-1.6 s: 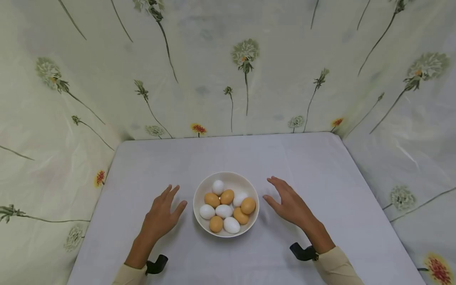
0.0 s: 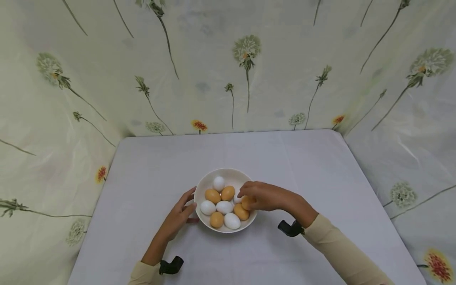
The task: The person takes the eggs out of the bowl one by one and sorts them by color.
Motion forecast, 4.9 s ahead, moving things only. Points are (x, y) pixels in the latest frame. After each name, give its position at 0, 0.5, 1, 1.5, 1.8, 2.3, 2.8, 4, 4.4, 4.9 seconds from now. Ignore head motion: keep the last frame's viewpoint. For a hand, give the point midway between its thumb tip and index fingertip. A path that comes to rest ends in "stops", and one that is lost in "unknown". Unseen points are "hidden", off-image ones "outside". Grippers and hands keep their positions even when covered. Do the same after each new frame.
brown egg: (248, 203) (248, 205) (248, 205) (247, 205) (247, 204) (252, 198) (271, 192) (295, 187) (292, 187) (290, 185)
right hand: (252, 202) (255, 206) (257, 207) (254, 207) (252, 204) (256, 199) (274, 192) (297, 186) (294, 185) (292, 184)

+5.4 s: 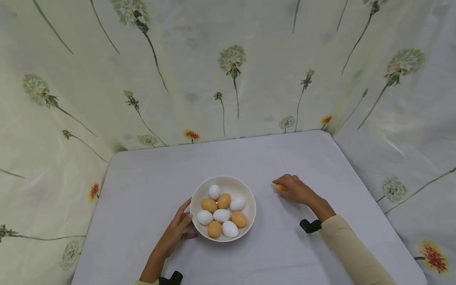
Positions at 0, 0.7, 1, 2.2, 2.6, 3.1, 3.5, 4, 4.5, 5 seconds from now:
right hand: (284, 185) (284, 185) (287, 181) (252, 182) (241, 185) (232, 190) (230, 195) (228, 198) (227, 200) (227, 201)

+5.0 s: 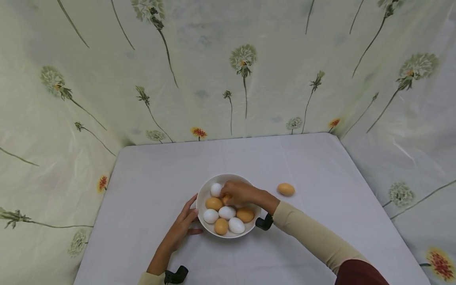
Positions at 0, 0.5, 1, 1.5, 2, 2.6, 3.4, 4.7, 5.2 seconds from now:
brown egg: (228, 199) (228, 199) (235, 193) (251, 184) (277, 179) (298, 182) (305, 185) stops
right hand: (232, 200) (235, 198) (241, 192) (255, 184) (280, 179) (302, 181) stops

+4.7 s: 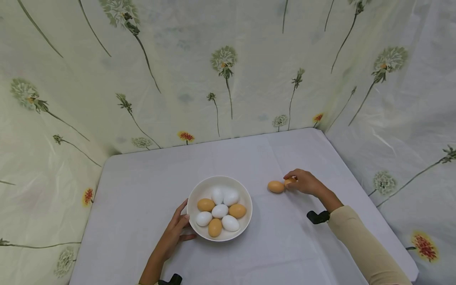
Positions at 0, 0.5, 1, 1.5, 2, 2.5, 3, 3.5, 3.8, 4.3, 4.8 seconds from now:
right hand: (292, 180) (292, 180) (291, 181) (292, 181) (290, 177) (274, 172) (246, 176) (224, 188) (216, 193) (212, 200) (210, 203)

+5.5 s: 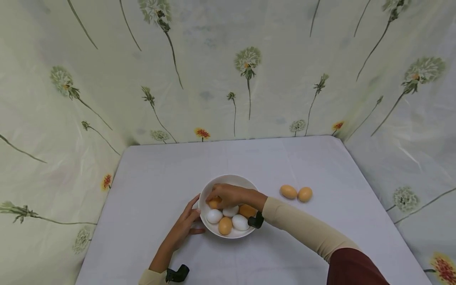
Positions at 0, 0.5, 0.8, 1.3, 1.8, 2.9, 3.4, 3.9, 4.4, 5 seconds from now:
brown egg: (214, 202) (216, 199) (221, 193) (247, 177) (287, 174) (321, 193) (319, 195) stops
right hand: (221, 203) (223, 199) (229, 192) (252, 176) (290, 173) (324, 189) (322, 190) stops

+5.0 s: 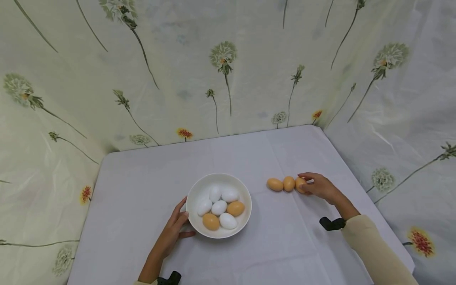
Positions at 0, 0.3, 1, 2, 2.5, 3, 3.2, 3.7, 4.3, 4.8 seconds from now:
right hand: (304, 179) (307, 179) (277, 171) (224, 196) (218, 205) (216, 211) (217, 213) (216, 214) (213, 216) (213, 220)

